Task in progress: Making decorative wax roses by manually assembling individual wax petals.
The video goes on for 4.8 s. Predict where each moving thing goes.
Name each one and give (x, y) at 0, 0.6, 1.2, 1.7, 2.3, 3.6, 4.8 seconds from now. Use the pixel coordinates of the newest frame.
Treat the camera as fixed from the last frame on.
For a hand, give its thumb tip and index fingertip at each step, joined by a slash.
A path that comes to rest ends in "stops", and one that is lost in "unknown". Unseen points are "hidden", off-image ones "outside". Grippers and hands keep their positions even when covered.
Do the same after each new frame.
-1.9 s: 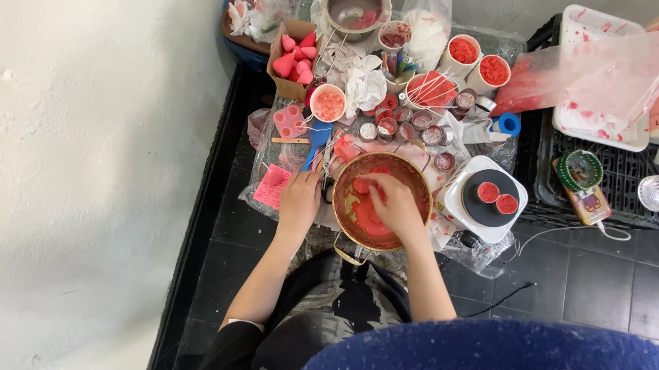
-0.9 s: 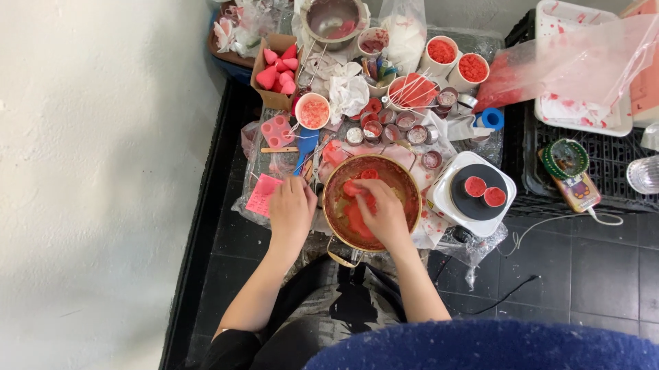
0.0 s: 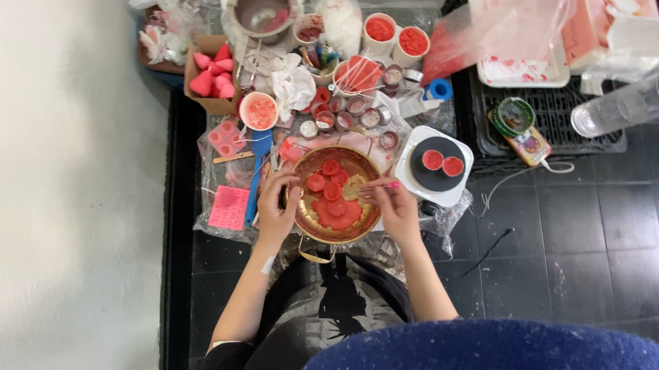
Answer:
thin metal tool with pink tip: (377, 186) (488, 179) (484, 174) (487, 175) (492, 176) (470, 169) (476, 172)
left hand: (301, 189)/(297, 180) (306, 206)/(310, 192) (305, 201)/(310, 192) stops
right hand: (377, 191)/(372, 186) (495, 179)/(493, 174) (492, 172)/(486, 170) (497, 174)/(491, 170) (500, 174)/(493, 171) (471, 164)/(465, 161) (477, 167)/(472, 163)

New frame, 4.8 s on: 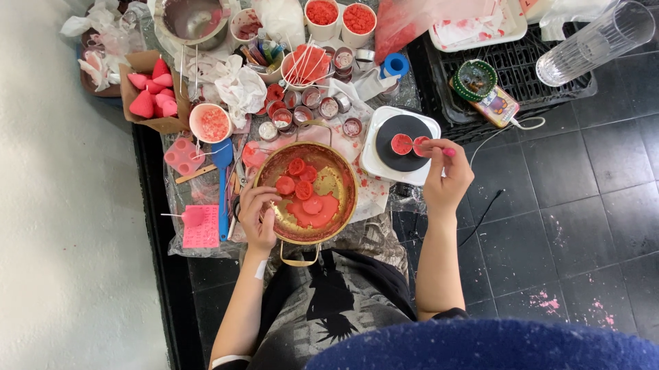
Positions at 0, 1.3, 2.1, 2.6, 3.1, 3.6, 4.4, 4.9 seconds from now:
thin metal tool with pink tip: (437, 150) (337, 193) (341, 174) (329, 183) (317, 195) (313, 203) (299, 190) (301, 190)
left hand: (272, 208)/(278, 199) (304, 211)/(303, 206) (295, 211)/(287, 213) (297, 218)/(287, 218) (298, 216)/(291, 204) (303, 215)/(291, 218) (286, 204)/(280, 200) (287, 203)/(282, 199)
right hand: (436, 145)/(431, 142) (342, 189)/(339, 185) (350, 168)/(346, 164) (339, 175)/(336, 172) (322, 191)/(316, 189) (321, 202)/(317, 201) (394, 201)/(409, 204) (411, 201)/(418, 211)

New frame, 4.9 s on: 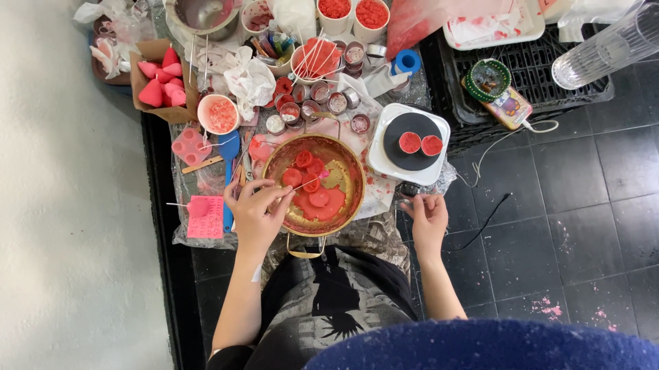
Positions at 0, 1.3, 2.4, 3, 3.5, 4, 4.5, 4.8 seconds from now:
thin metal tool with pink tip: (308, 182) (333, 187) (460, 148) (456, 144) (455, 145) (458, 143) (449, 147) (434, 143)
left hand: (293, 194)/(288, 190) (324, 197)/(321, 193) (272, 172)/(272, 159) (257, 173)/(275, 165) (262, 172)/(275, 167) (267, 173)/(277, 167) stops
right hand: (417, 197)/(424, 207) (343, 182)/(336, 183) (476, 146)/(460, 150) (468, 141)/(453, 146) (468, 139)/(453, 148) (473, 139)/(457, 144) (460, 141)/(446, 145) (437, 136)/(427, 142)

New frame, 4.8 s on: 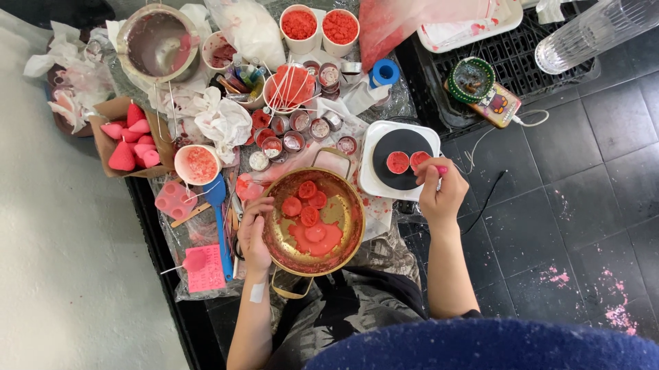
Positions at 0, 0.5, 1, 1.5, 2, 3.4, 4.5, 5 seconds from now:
thin metal tool with pink tip: (430, 168) (454, 164) (450, 167) (449, 167) (449, 166) (435, 166) (453, 166) (452, 164)
right hand: (433, 161)/(424, 167) (467, 159)/(453, 165) (465, 159)/(450, 166) (464, 159)/(449, 166) (465, 160)/(450, 167) (439, 161)/(427, 165) (470, 159)/(455, 166) (468, 156)/(453, 163)

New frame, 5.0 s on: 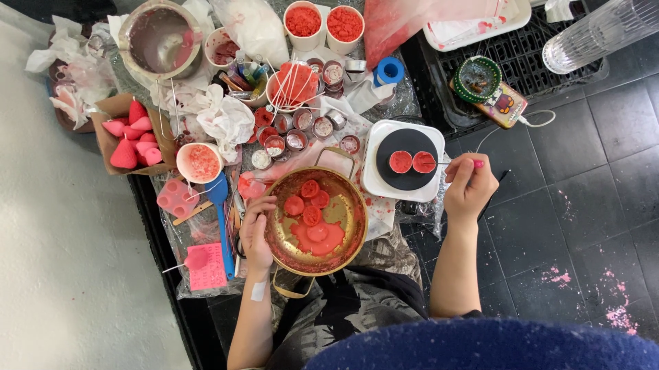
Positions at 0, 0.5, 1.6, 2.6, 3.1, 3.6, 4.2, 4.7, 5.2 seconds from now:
thin metal tool with pink tip: (455, 163) (454, 164) (435, 166) (437, 167) (461, 164) (456, 165) (454, 166) (418, 195) (274, 224)
right hand: (471, 155)/(456, 163) (470, 154)/(455, 162) (436, 159)/(428, 165) (440, 160)/(431, 166) (479, 156)/(464, 163) (471, 157)/(457, 165) (471, 158)/(456, 165) (414, 185)/(408, 191) (285, 216)/(277, 206)

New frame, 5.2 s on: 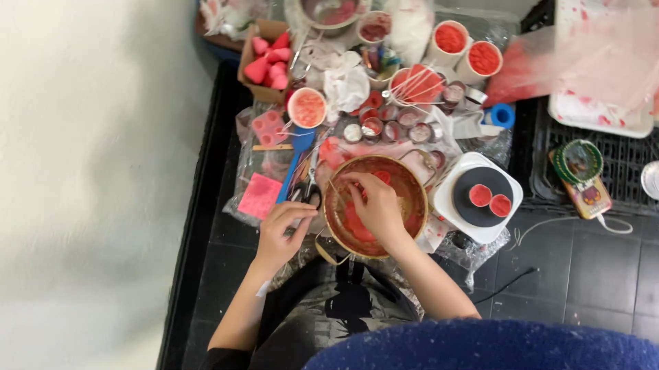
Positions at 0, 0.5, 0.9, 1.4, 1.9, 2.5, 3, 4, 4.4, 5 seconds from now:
thin metal tool with pink tip: (338, 191) (326, 204) hidden hidden hidden hidden hidden hidden hidden hidden
pink cone candle with wick: (259, 187) (259, 187) (234, 192) (269, 193) (276, 192) (256, 191) (231, 192) (246, 187) (248, 183) (268, 180)
black-handled scissors: (308, 186) (308, 186) (308, 186) (308, 186) (308, 186) (308, 186) (309, 186) (310, 185) (311, 184) (331, 198)
left hand: (308, 215)/(310, 210) (249, 215)/(236, 213) (244, 199)/(230, 185) (253, 194)/(262, 182) (253, 191)/(269, 182) (249, 199)/(250, 186) (231, 202)/(225, 184) (246, 194)/(239, 175) (246, 191)/(241, 174) (256, 186)/(268, 169)
right hand: (350, 189)/(348, 177) (330, 200)/(332, 194) (293, 203)/(290, 192) (276, 212)/(270, 181) (278, 210)/(275, 181) (283, 202)/(280, 178) (284, 206)/(281, 185) (303, 195)/(301, 157) (298, 193)/(301, 157) (326, 231)/(320, 194)

